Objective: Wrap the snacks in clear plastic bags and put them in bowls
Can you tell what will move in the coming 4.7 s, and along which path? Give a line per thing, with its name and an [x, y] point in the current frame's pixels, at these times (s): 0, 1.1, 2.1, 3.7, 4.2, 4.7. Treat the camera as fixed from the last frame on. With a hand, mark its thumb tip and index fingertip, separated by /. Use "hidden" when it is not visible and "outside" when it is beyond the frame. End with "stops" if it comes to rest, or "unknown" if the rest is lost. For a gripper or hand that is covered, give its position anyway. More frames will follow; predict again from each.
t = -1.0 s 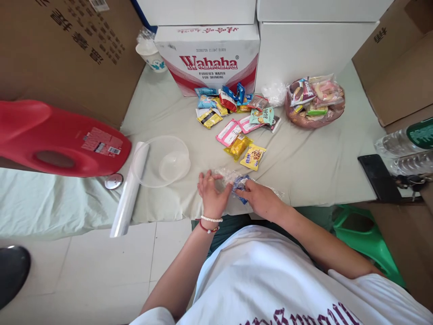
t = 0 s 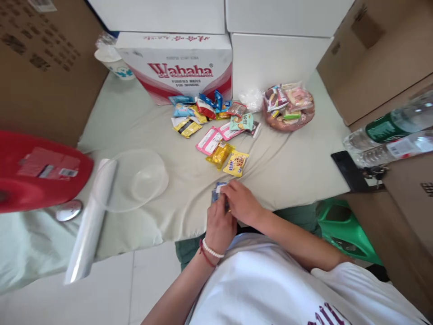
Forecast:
blue snack packet: [219, 191] [284, 109] [293, 113] [327, 63] [321, 66] [321, 66]
clear plastic bag: [222, 186] [285, 108] [293, 113] [330, 60] hidden hidden
pink bowl of wrapped snacks: [289, 109] [289, 109] [292, 103] [330, 61] [322, 70] [322, 70]
clear plastic bag: [251, 99] [251, 99] [251, 99] [251, 99] [251, 99] [262, 98]
left hand: [233, 212]/[236, 199] [206, 206]/[210, 202] [206, 206]/[210, 202] unknown
right hand: [226, 195]/[219, 194] [295, 104]/[290, 99] [279, 127]/[280, 116] [308, 73]/[308, 70] [270, 104]/[267, 99] [275, 93]/[279, 94]

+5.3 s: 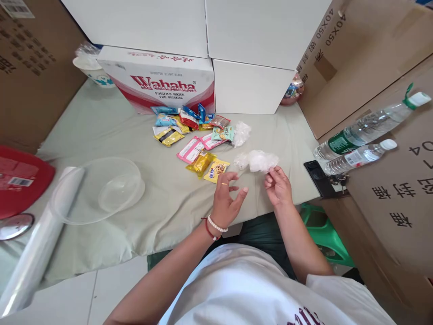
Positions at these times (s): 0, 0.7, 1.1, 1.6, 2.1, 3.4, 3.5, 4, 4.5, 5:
clear plastic bag: [260, 162] [203, 190] [199, 196] [202, 199] [216, 187] [236, 189] [238, 192] [218, 188] [217, 195] [220, 192]
clear plastic bag: [240, 162] [243, 164] [238, 161] [237, 127] [257, 192] hidden hidden hidden hidden hidden
clear plastic bag: [271, 161] [265, 122] [253, 118] [240, 115] stops
left hand: [248, 189]/[240, 175] [190, 184]/[200, 184] [186, 195]/[196, 190] [193, 199]/[200, 193] [213, 170]/[220, 175] [212, 186]/[211, 191] [220, 191]/[219, 192] [194, 188]/[192, 193] [192, 185]/[192, 191] [187, 188]/[185, 193]
right hand: [269, 169]/[274, 171] [268, 127]/[270, 129] [242, 169]/[240, 163] [227, 147]/[230, 130] [261, 188]/[261, 188] [238, 186]/[243, 189] [235, 186]/[243, 189] [228, 188]/[233, 187] [229, 191]/[234, 184] [252, 184]/[253, 187]

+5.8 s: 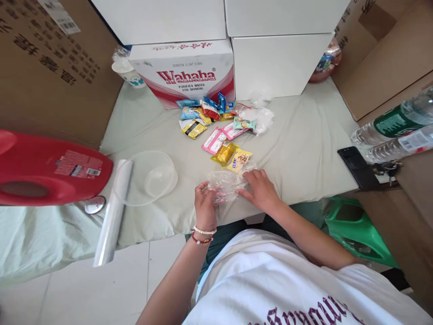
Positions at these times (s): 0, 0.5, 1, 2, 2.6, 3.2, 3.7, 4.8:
clear plastic bag: [228, 184] [252, 182] [257, 180] [241, 197] [253, 195] [241, 189] [232, 199] [246, 190]
left hand: [216, 186]/[209, 184] [219, 185]/[215, 187] [219, 182]/[219, 190] [202, 209]/[189, 193] [242, 175]/[234, 170] [216, 182]/[218, 190] [217, 188]/[210, 188] [213, 186]/[213, 179]
right hand: [241, 187]/[243, 180] [293, 165]/[295, 165] [228, 189]/[227, 192] [286, 211]/[276, 214] [251, 184]/[249, 185] [240, 184]/[237, 182] [239, 178]/[237, 172] [267, 168]/[266, 169]

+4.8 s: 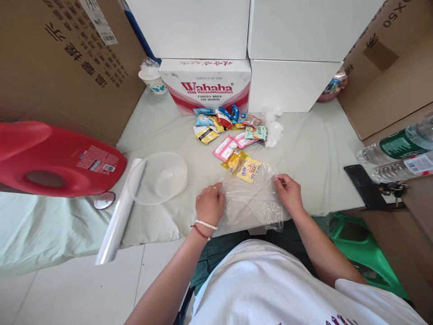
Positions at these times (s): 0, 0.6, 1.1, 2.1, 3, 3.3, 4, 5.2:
clear plastic bag: [252, 199] [257, 197] [257, 194] [262, 194] [252, 198] [255, 203] [247, 202] [243, 188]
red and white snack packet: [224, 120] [224, 120] [224, 120] [224, 120] [219, 114] [252, 166] [266, 190] [247, 191]
left hand: [220, 192]/[220, 184] [219, 188]/[212, 183] [206, 181]/[204, 182] [238, 195]/[240, 188] [237, 204]/[227, 181] [238, 205]/[225, 182] [237, 210]/[224, 189] [222, 190]/[219, 192]
right hand: [275, 178]/[274, 179] [236, 215]/[226, 208] [240, 214]/[230, 206] [237, 214]/[228, 205] [222, 115]/[221, 115] [249, 166]/[253, 167] [271, 197]/[264, 182] [269, 175]/[265, 175]

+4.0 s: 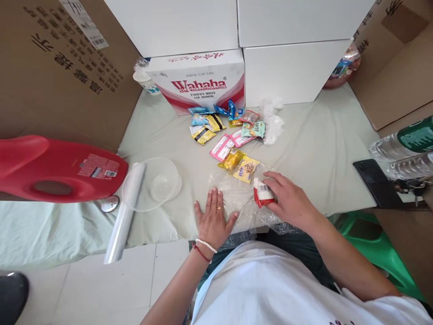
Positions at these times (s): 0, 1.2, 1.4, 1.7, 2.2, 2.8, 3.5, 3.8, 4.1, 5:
clear plastic bag: [245, 204] [240, 191] [240, 190] [238, 191] [232, 190] [233, 191] [241, 197] [244, 196] [258, 193] [234, 194]
red and white snack packet: [263, 192] [245, 192] [245, 192] [240, 194] [245, 190] [244, 193] [240, 195] [240, 195] [249, 194] [234, 194]
left hand: [235, 212]/[221, 191] [218, 192]/[216, 194] [216, 191]/[209, 184] [208, 195]/[201, 187] [234, 205]/[240, 189] [235, 205]/[240, 192] [217, 196]/[218, 197] [225, 193]/[218, 188] [243, 197]/[243, 188] [239, 221]/[247, 205]
right hand: [267, 200]/[260, 184] [267, 176]/[263, 176] [271, 167]/[266, 156] [244, 201]/[237, 201] [248, 174]/[241, 173] [240, 187]/[240, 189] [245, 205]/[235, 202] [244, 207]/[235, 203] [251, 209]/[240, 206] [233, 197]/[233, 196]

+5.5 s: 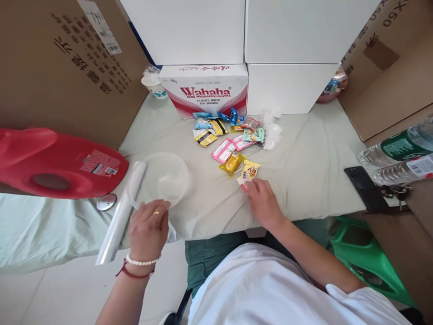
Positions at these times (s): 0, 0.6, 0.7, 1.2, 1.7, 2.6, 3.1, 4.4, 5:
clear plastic bag: [246, 187] [240, 203] [238, 205] [245, 201] [309, 129] [303, 121] stops
clear plastic bag: [272, 136] [272, 136] [272, 136] [272, 136] [272, 136] [282, 179] [277, 201] [245, 200] [250, 203]
red and white snack packet: [246, 187] [240, 203] [238, 205] [245, 201] [309, 129] [303, 121] stops
clear plastic bowl: [159, 182] [245, 207] [245, 208] [248, 208] [311, 128] [306, 119] stops
left hand: [168, 210]/[174, 205] [236, 235]/[246, 229] [226, 233]/[236, 223] [202, 208]/[202, 198] [207, 208]/[204, 195] [212, 202]/[217, 197] [271, 199]/[266, 202] [239, 212]/[236, 224] [238, 209]/[243, 203]

